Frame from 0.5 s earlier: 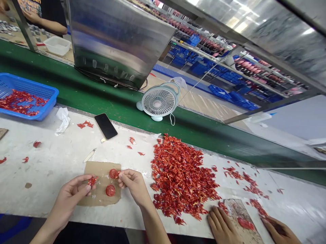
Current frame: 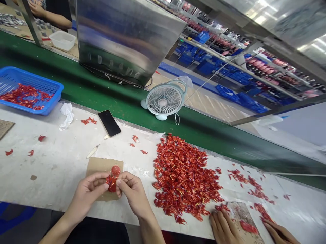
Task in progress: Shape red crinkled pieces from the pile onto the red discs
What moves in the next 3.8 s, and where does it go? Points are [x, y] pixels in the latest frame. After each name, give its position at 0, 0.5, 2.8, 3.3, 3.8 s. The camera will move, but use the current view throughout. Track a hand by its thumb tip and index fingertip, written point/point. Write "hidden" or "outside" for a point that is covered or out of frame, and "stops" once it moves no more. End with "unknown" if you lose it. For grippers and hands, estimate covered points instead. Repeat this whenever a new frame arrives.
red crinkled piece assembly: [110, 180] [110, 179] hidden hidden [73, 182]
right hand: [117, 179]/[117, 184] [115, 178]/[114, 181] [217, 231]/[216, 224] [150, 154]/[144, 148] [149, 169]/[143, 164]

